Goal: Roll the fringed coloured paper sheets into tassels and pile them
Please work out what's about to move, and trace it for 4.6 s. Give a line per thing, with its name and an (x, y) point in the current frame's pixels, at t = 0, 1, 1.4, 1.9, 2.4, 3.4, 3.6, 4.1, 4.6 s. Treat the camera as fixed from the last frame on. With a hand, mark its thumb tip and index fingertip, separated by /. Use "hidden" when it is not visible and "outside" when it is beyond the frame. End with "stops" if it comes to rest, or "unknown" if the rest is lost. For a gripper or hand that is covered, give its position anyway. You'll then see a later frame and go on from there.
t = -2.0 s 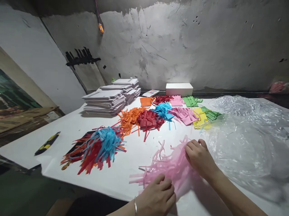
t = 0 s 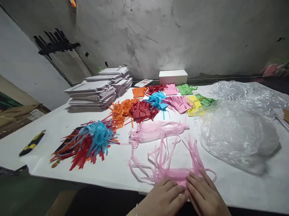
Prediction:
pink fringed paper sheet: (177, 176) (183, 180) (183, 183) (180, 183) (179, 179) (182, 191) (181, 190) (183, 195) (183, 194)
left hand: outside/(189, 196) (171, 184)/(177, 187) (169, 187)/(179, 181) (166, 185)/(172, 189) (163, 173)/(165, 179) (169, 188)/(172, 195) (168, 186)/(170, 191) (174, 196)/(177, 199) (169, 190)/(172, 196)
right hand: (192, 191)/(184, 184) (210, 185)/(207, 171) (198, 192)/(188, 187) (197, 189)/(192, 190) (195, 172)/(195, 174) (197, 195)/(192, 192) (196, 192)/(194, 192) (196, 199)/(191, 198) (196, 195)/(196, 197)

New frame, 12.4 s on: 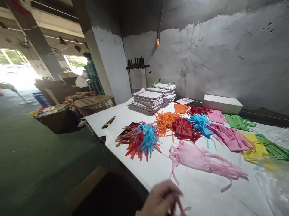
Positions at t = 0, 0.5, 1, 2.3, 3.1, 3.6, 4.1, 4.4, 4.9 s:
pink fringed paper sheet: (179, 205) (139, 129) (141, 134) stops
pink fringed paper sheet: (195, 157) (194, 154) (219, 196) outside outside outside outside outside outside
left hand: (178, 192)/(181, 195) (164, 131)/(165, 123) (209, 211)/(210, 205) (195, 189)/(194, 176) outside outside (209, 206)/outside (204, 198)/(204, 205) (204, 197)/(206, 199)

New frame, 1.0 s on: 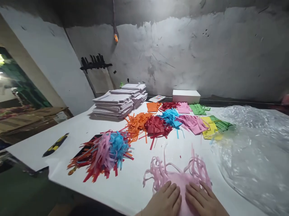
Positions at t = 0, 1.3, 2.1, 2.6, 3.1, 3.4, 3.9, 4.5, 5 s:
pink fringed paper sheet: (182, 185) (194, 211) outside (200, 206) (195, 204) (193, 200) (192, 199) (196, 213) (196, 208)
left hand: (180, 200)/(180, 194) (165, 187)/(164, 173) outside outside (179, 196)/(179, 207) (176, 190)/(176, 197) (175, 189)/(177, 190) outside (178, 202)/(182, 205)
right hand: (193, 203)/(186, 196) outside (209, 214)/(201, 189) outside (206, 206)/(202, 203) (202, 198)/(200, 189) (201, 214)/(193, 214) outside (208, 206)/(202, 202)

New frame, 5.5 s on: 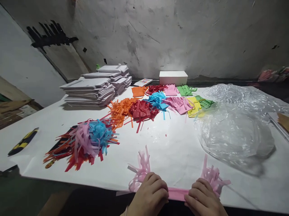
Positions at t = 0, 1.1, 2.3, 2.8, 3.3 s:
pink fringed paper sheet: (177, 194) (178, 185) outside outside (231, 214)
left hand: (169, 194)/(169, 200) (168, 189)/(172, 189) outside/(183, 213) outside outside
right hand: (189, 197)/(187, 200) (191, 192)/(186, 188) outside/(191, 215) outside outside

